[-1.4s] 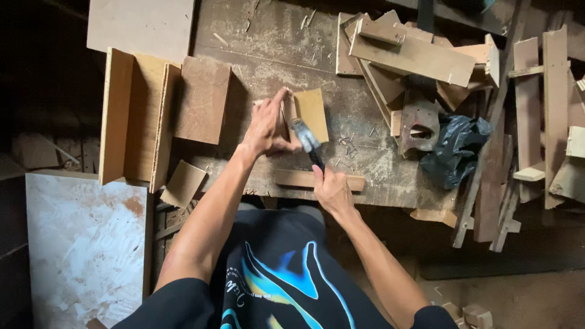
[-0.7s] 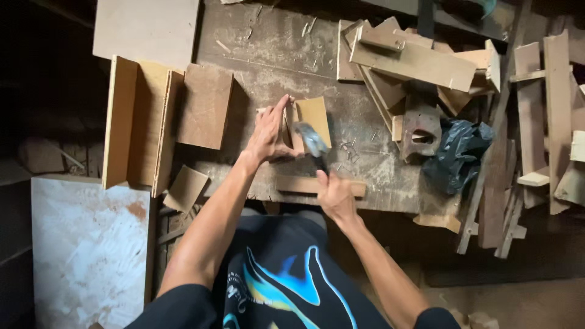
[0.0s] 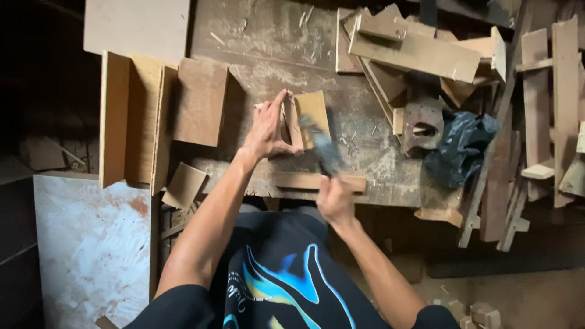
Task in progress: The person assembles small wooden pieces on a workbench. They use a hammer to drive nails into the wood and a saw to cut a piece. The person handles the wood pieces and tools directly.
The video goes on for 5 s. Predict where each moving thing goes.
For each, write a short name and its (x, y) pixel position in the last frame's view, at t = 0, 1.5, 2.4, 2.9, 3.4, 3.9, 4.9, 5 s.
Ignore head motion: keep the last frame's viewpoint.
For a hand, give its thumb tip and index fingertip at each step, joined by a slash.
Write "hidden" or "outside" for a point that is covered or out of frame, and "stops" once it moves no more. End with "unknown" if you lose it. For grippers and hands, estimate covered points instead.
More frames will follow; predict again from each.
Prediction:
claw hammer with black handle: (326, 163) (320, 159) (325, 156) (329, 156) (337, 155) (332, 145) stops
left hand: (297, 155)/(280, 89) (296, 157)/(280, 92) (296, 158)/(280, 93) (297, 159)/(282, 93) (295, 161)/(282, 94) (297, 163)/(282, 97) (288, 140)/(284, 117) (285, 137)/(285, 115)
right hand: (323, 172)/(326, 168) (319, 171)/(322, 179) (325, 167)/(327, 174) (328, 166)/(334, 174) (333, 168)/(334, 177) (330, 157)/(329, 169) (335, 157)/(328, 175) (336, 156)/(328, 174)

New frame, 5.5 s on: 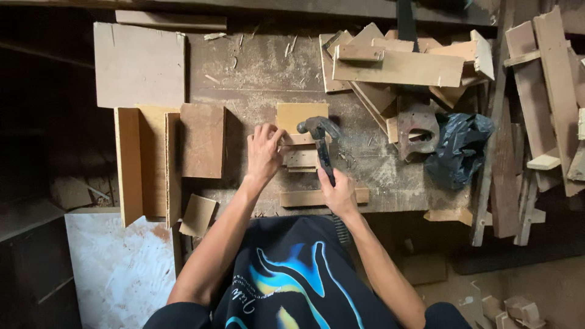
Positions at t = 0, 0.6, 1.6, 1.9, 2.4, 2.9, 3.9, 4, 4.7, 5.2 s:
claw hammer with black handle: (324, 159) (339, 163) (332, 170) (332, 172) (334, 179) (362, 185) (359, 171) (365, 170) (349, 152) (346, 153)
small wooden assembly with yellow panel: (300, 137) (301, 136) (308, 137) (309, 141) (316, 146) (312, 148) (310, 129) stops
long narrow wooden strip: (318, 197) (318, 197) (318, 197) (318, 197) (318, 197) (318, 197) (312, 200) (299, 192) (290, 130) (293, 130)
left hand: (287, 150)/(284, 135) (284, 157)/(280, 147) (312, 166)/(297, 160) (314, 171)/(301, 163) (311, 173)/(299, 165) (311, 177)/(298, 167) (307, 211)/(305, 193) (299, 203)/(287, 188) (291, 138)/(281, 139) (306, 134)/(283, 125)
right hand: (320, 169)/(324, 182) (334, 172)/(335, 187) (326, 179)/(327, 194) (326, 180)/(326, 192) (326, 188)/(332, 195) (353, 189)/(353, 197) (353, 181)/(360, 191) (356, 176)/(362, 190) (341, 162)/(345, 173) (338, 163)/(343, 174)

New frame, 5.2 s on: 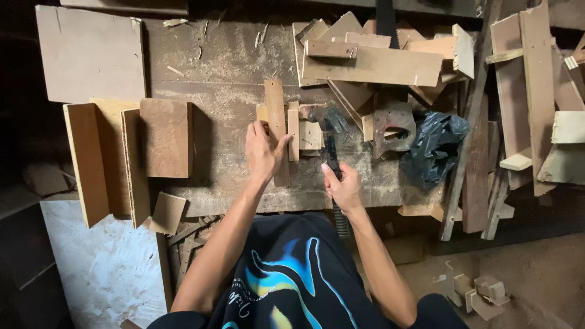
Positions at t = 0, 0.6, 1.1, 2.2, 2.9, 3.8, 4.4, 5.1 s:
claw hammer with black handle: (331, 155) (331, 156) (333, 156) (322, 182) (330, 189) (315, 178) (322, 178) (319, 154)
small wooden assembly with yellow panel: (294, 131) (294, 131) (294, 131) (294, 131) (294, 131) (294, 131) (288, 129) (277, 123)
long narrow wooden strip: (277, 132) (280, 130) (290, 137) (260, 169) (265, 186) (281, 179) stops
left hand: (291, 135)/(267, 126) (291, 137)/(268, 124) (299, 142)/(275, 133) (268, 162)/(242, 159) (289, 168)/(269, 126) (300, 175)/(296, 151) (289, 157)/(260, 112) (268, 117)/(229, 108)
right hand: (324, 166)/(328, 177) (325, 167)/(328, 177) (326, 166)/(329, 176) (320, 191)/(323, 198) (327, 199)/(326, 210) (312, 184)/(312, 193) (321, 183)/(317, 195) (319, 160)/(314, 171)

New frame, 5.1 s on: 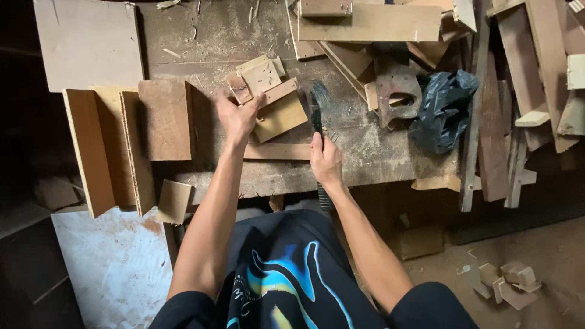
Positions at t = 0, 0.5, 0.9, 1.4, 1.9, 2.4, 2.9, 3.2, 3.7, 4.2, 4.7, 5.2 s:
claw hammer with black handle: (317, 128) (320, 119) (322, 120) (314, 121) (317, 113) (320, 116) (335, 111) (335, 123) (339, 134) (340, 139) (339, 125) (348, 122)
small wooden assembly with yellow panel: (270, 98) (271, 97) (271, 97) (272, 100) (271, 93) (273, 97) (275, 93) (278, 95) (280, 102) (273, 94) (295, 93) (316, 112)
left hand: (262, 95)/(223, 91) (261, 98)/(245, 105) (262, 96)/(245, 102) (265, 98)/(250, 104) (264, 98)/(247, 105) (266, 97)/(247, 104) (267, 97)/(250, 101) (270, 106)/(243, 97) (265, 110)/(248, 96) (259, 114)/(246, 120) (272, 115)/(270, 104) (289, 126)/(297, 118)
right hand: (317, 134)/(313, 148) (319, 129)/(313, 143) (322, 127)/(314, 140) (314, 128)/(310, 149) (318, 119)/(317, 132) (322, 124)/(321, 134) (332, 124)/(327, 138) (336, 127)/(329, 144) (340, 141)/(336, 157) (342, 147)/(335, 164) (342, 134)/(332, 150) (351, 132)/(339, 148)

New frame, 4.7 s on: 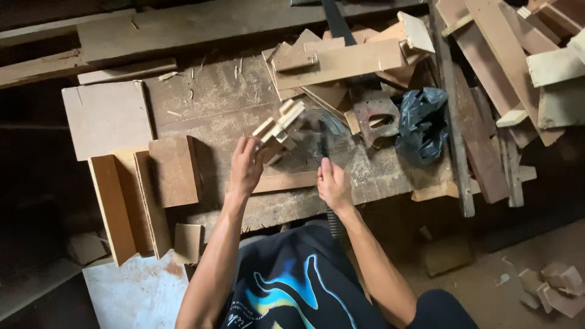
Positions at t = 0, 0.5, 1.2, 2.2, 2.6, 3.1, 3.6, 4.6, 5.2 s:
claw hammer with black handle: (324, 154) (332, 150) (335, 148) (330, 162) (328, 163) (310, 136) (300, 134) (301, 150) (305, 148)
small wooden assembly with yellow panel: (278, 131) (297, 145) (275, 149) (275, 136) stops
long narrow wooden strip: (279, 182) (279, 182) (279, 182) (279, 182) (290, 193) (265, 144) (265, 127) (259, 126) (262, 131)
left hand: (263, 151)/(260, 142) (279, 160)/(284, 152) (264, 149)/(256, 139) (268, 161)/(248, 154) (275, 209)/(267, 190) (273, 166)/(251, 159) (268, 145)/(258, 139) (282, 178)/(247, 137) (288, 182)/(251, 141)
right hand: (327, 161)/(321, 177) (336, 159)/(328, 175) (339, 155)/(331, 171) (334, 169)/(328, 185) (333, 171)/(327, 185) (312, 146)/(306, 162) (300, 144)/(298, 159) (302, 161)/(306, 177) (308, 157)/(310, 173)

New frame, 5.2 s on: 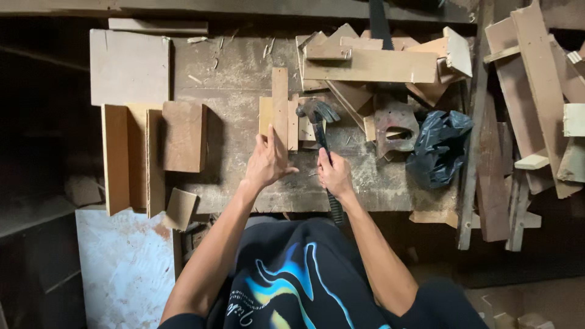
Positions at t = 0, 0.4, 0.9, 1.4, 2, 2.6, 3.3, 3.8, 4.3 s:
claw hammer with black handle: (321, 142) (340, 162) (365, 171) (380, 176) (335, 158) (313, 162) (308, 165) stops
left hand: (296, 172)/(266, 125) (314, 160)/(315, 151) (339, 144)/(341, 146) (340, 156)/(349, 150) (279, 136)/(276, 132) stops
right hand: (322, 151)/(320, 167) (332, 167)/(332, 180) (357, 175)/(355, 183) (369, 179)/(367, 190) (328, 168)/(329, 179) (315, 169)/(315, 182) (307, 174)/(309, 180) stops

